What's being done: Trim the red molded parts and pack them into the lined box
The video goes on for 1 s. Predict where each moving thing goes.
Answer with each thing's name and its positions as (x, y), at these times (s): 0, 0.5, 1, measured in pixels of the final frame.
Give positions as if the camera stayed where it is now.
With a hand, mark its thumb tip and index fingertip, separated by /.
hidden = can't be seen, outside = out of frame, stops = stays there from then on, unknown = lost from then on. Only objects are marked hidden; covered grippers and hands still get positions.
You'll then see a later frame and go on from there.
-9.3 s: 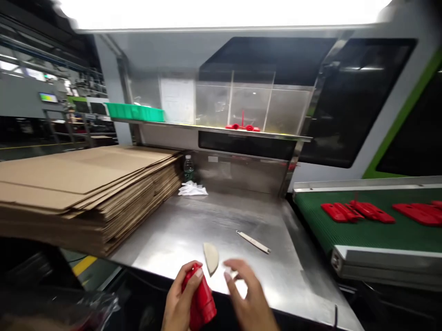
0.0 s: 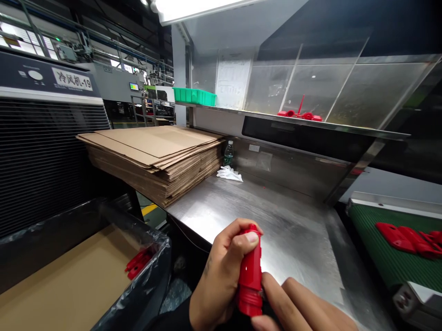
red molded plastic part: (250, 271) (245, 262) (230, 248)
left hand: (254, 231)/(261, 238) (249, 228)/(256, 229) (232, 219)/(241, 222)

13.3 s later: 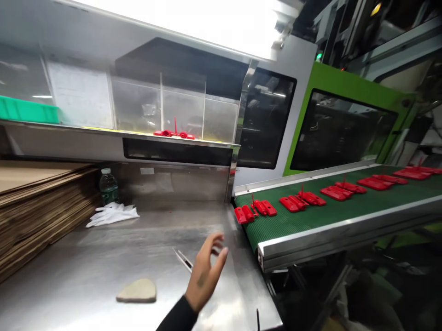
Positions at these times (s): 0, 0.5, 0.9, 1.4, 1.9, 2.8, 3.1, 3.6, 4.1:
red molded part with sprue: (244, 214) (247, 210) (171, 262) hidden hidden outside outside outside outside
red molded plastic part: (264, 208) (266, 205) (220, 248) outside outside outside outside outside (167, 322)
left hand: (227, 248)/(225, 235) (250, 214)/(248, 206) (179, 272)/(187, 246) unknown

